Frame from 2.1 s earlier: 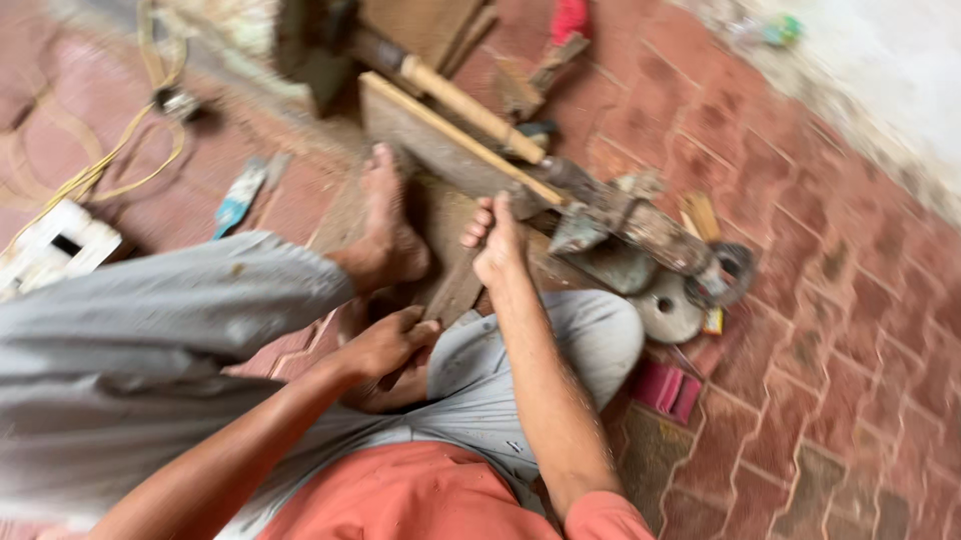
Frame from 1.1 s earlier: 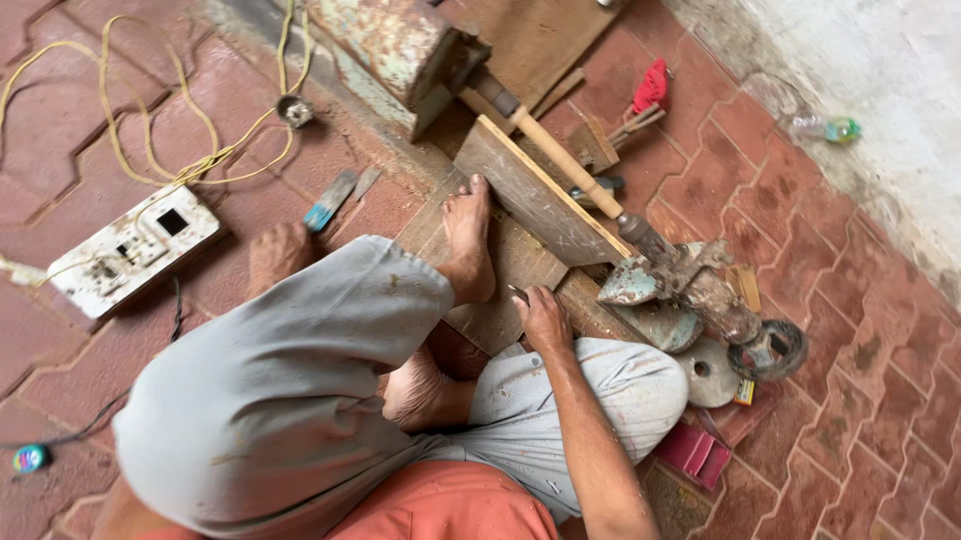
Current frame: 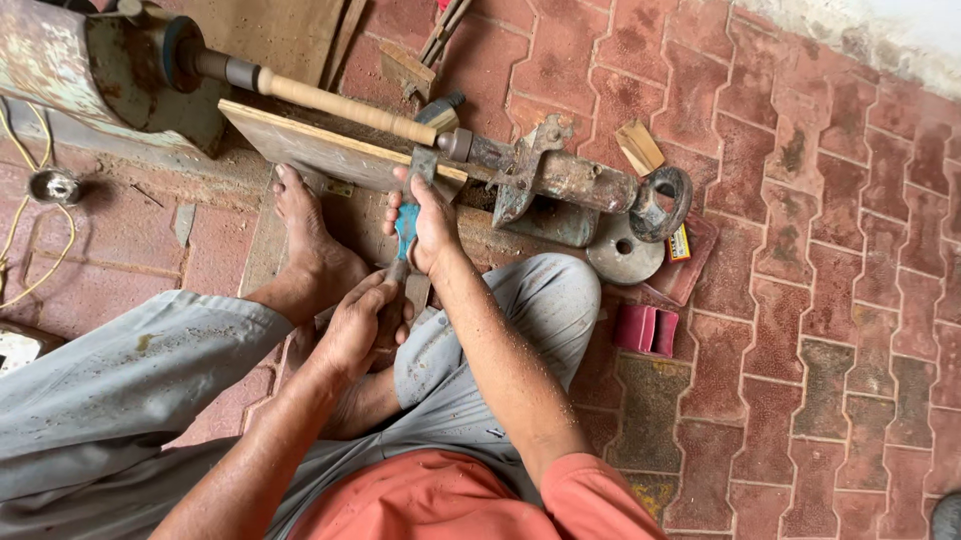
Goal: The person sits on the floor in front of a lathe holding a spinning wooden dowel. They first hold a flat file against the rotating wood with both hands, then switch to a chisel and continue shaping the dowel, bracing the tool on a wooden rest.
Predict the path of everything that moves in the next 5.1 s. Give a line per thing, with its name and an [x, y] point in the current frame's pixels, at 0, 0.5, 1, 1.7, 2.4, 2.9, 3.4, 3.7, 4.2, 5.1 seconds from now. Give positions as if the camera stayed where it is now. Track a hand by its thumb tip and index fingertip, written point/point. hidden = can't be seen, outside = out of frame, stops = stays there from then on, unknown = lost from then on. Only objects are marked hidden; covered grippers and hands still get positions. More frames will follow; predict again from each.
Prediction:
wide chisel with blue-painted blade: [405, 226] [414, 226] [393, 233] [407, 229] [403, 229] [396, 229] [395, 228] [393, 227] [390, 227] [384, 227]
left hand: [390, 284]/[405, 286] [406, 275]/[419, 281] [376, 296]/[361, 258] [390, 282]/[400, 283] [386, 280]/[399, 270] [379, 278]/[393, 273] [377, 278]/[390, 275] [375, 278]/[390, 274] [371, 279]/[384, 275] [366, 274]/[372, 283]
right hand: [419, 175]/[397, 171] [424, 167]/[400, 171] [406, 176]/[397, 183] [419, 164]/[394, 166] [416, 161]/[393, 163] [409, 159]/[387, 162] [406, 156]/[382, 160] [405, 158]/[382, 161] stops

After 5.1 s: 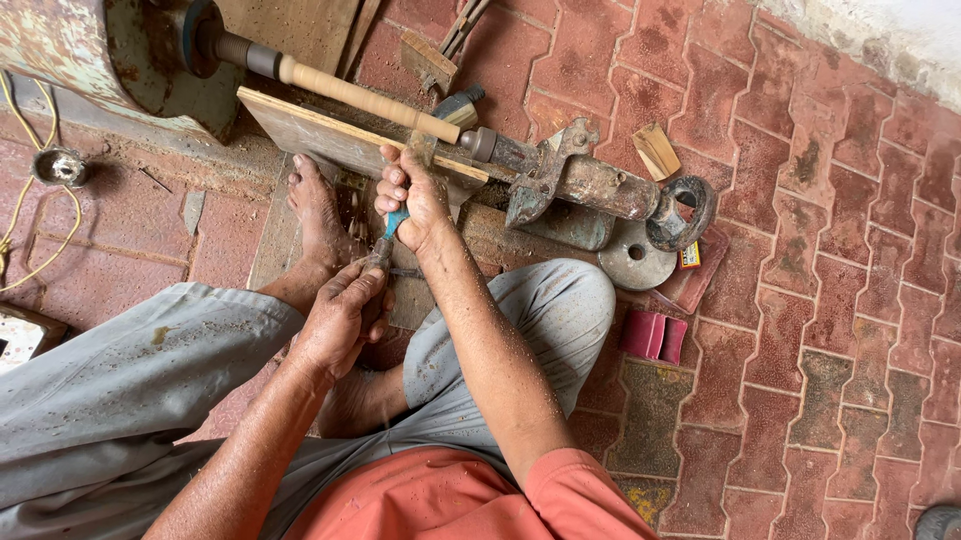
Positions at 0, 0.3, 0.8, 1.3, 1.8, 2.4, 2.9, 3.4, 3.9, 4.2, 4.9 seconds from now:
wide chisel with blue-painted blade: [395, 220] [394, 220] [394, 222] [386, 222] [382, 220] [376, 218] [372, 216] [368, 216] stops
left hand: [377, 270]/[383, 279] [377, 269]/[388, 274] [376, 274]/[388, 274] [368, 271]/[377, 276] [360, 268]/[370, 275] [357, 266]/[365, 283] [349, 266]/[359, 278] [344, 264]/[353, 275] stops
right hand: [411, 149]/[387, 152] [409, 150]/[386, 152] [411, 151]/[387, 154] [401, 150]/[379, 151] [398, 147]/[375, 149] [393, 146]/[370, 147] [386, 145]/[366, 146] [384, 143]/[363, 145] stops

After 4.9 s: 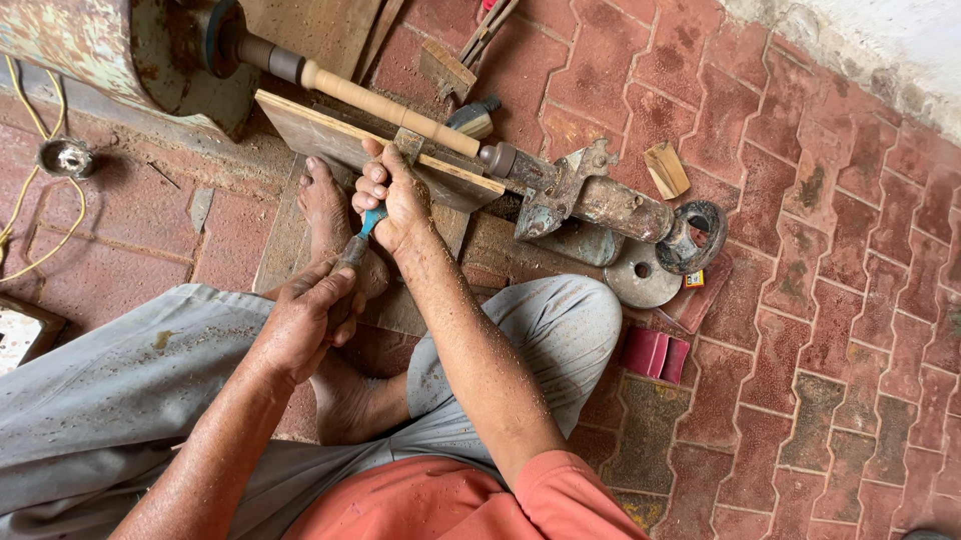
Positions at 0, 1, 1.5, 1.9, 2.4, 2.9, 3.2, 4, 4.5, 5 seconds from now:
wide chisel with blue-painted blade: [372, 219] [370, 218] [365, 215] [366, 216] [380, 220] [395, 225] [401, 227] [405, 231] [406, 234] [414, 234]
left hand: [346, 267]/[356, 280] [344, 269]/[354, 280] [339, 264]/[348, 274] [344, 267]/[352, 275] [362, 271]/[371, 278] [379, 276]/[389, 276] [388, 277]/[398, 275] [392, 284]/[404, 277] [391, 287]/[403, 275] [404, 286]/[417, 280]
right hand: [392, 145]/[368, 145] [391, 144]/[365, 144] [383, 141]/[359, 140] [386, 139]/[359, 140] [398, 146]/[373, 147] [411, 152]/[386, 153] [417, 153]/[392, 156] [419, 156]/[394, 159] [421, 159]/[396, 162] [427, 160]/[404, 162]

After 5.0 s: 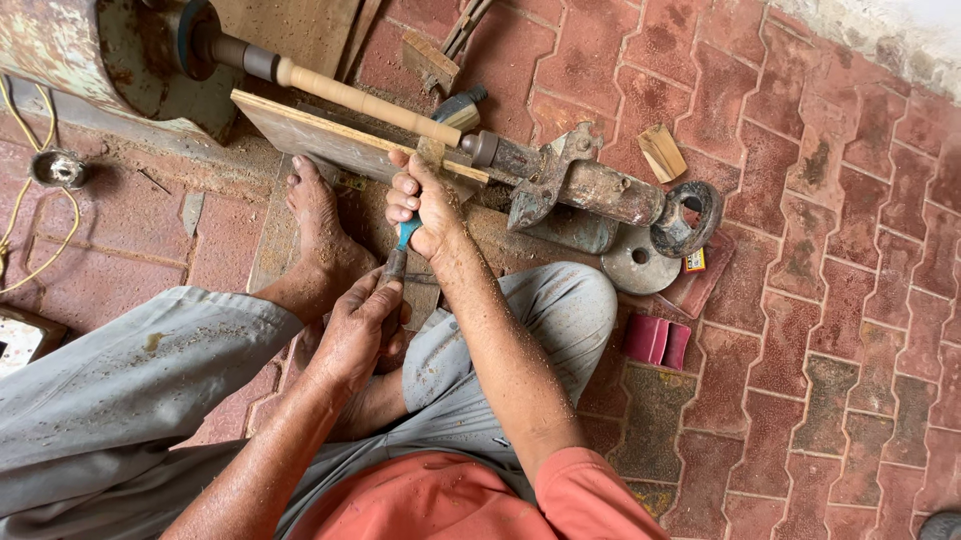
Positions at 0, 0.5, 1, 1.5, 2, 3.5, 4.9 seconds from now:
wide chisel with blue-painted blade: [407, 229] [418, 231] [400, 225] [398, 226] [396, 227] [425, 234] [378, 221]
left hand: [397, 281]/[411, 276] [405, 285]/[416, 274] [388, 279]/[400, 268] [390, 280]/[401, 268] [386, 280]/[399, 274] [413, 289]/[424, 281] [362, 272]/[374, 277]
right hand: [418, 155]/[395, 158] [430, 159]/[407, 161] [406, 147]/[382, 151] [405, 150]/[382, 153] [406, 149]/[382, 152] [434, 160]/[411, 162] [390, 143]/[367, 145]

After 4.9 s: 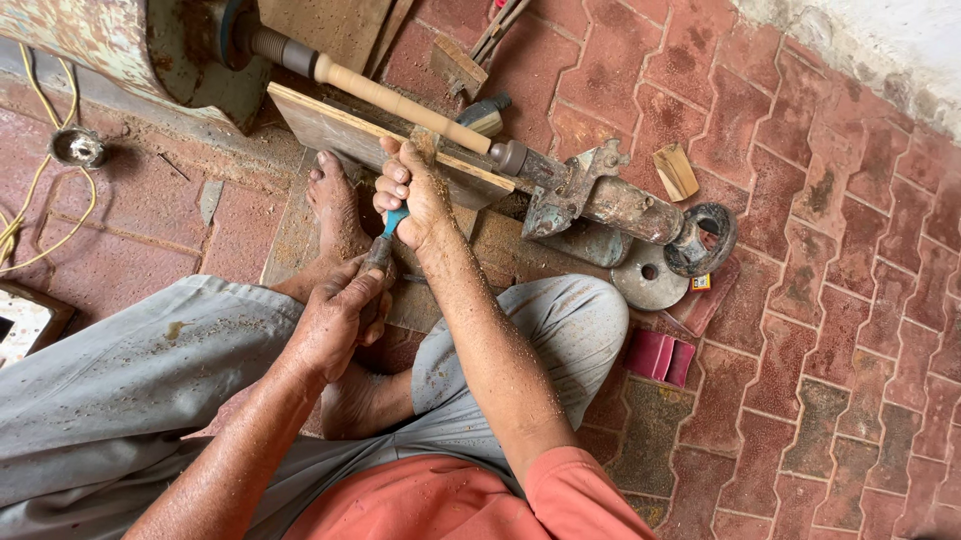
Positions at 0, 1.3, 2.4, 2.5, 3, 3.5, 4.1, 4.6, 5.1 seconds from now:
wide chisel with blue-painted blade: [393, 220] [357, 205] [362, 205] [361, 204] [352, 201] [339, 194] [329, 186] [349, 194] [334, 190]
left hand: [377, 271]/[388, 277] [335, 257]/[344, 265] [336, 255]/[348, 260] [333, 253]/[345, 265] [325, 251]/[337, 258] [310, 243]/[324, 252] [298, 236]/[313, 240] [317, 242]/[328, 234] [304, 237]/[319, 237]
right hand: [409, 143]/[386, 144] [376, 126]/[349, 127] [386, 129]/[359, 132] [384, 128]/[358, 130] [376, 122]/[351, 125] [361, 114]/[336, 118] [350, 104]/[324, 109] [376, 114]/[351, 116] [362, 110]/[337, 114]

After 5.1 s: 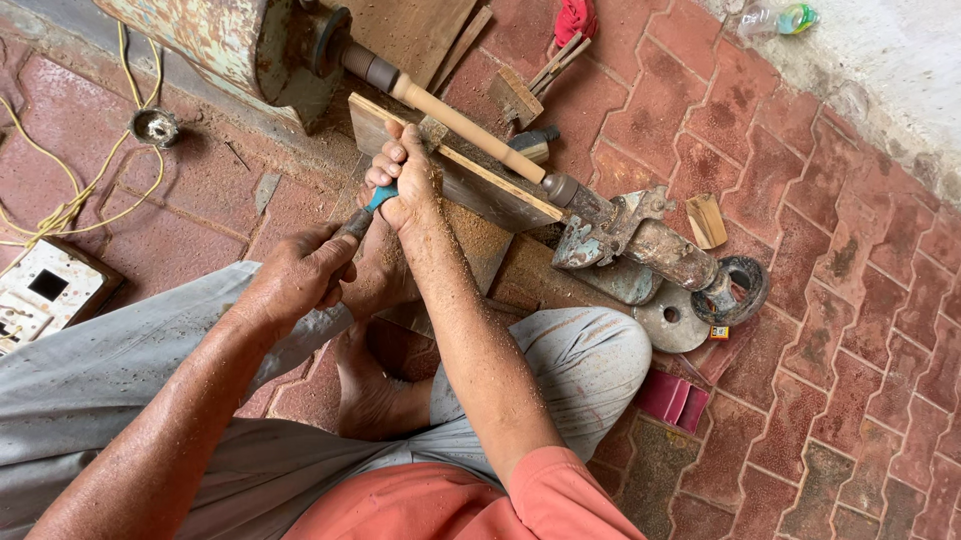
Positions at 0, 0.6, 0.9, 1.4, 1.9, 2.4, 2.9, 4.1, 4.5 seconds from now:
wide chisel with blue-painted blade: [380, 197] [372, 193] [370, 189] [365, 186] [360, 185] [357, 186] [360, 184] [372, 190] [365, 186]
left hand: [350, 238]/[361, 239] [344, 232]/[349, 253] [339, 231]/[346, 253] [334, 228]/[341, 244] [329, 227]/[340, 234] [330, 226]/[341, 245] [333, 223]/[346, 234] [344, 233]/[351, 250] [338, 225]/[347, 240]
right hand: [415, 125]/[390, 125] [406, 121]/[381, 122] [403, 118]/[377, 119] [396, 113]/[371, 116] [391, 110]/[368, 116] [388, 109]/[362, 110] [392, 106]/[367, 111] [403, 114]/[379, 116] [393, 109]/[369, 112]

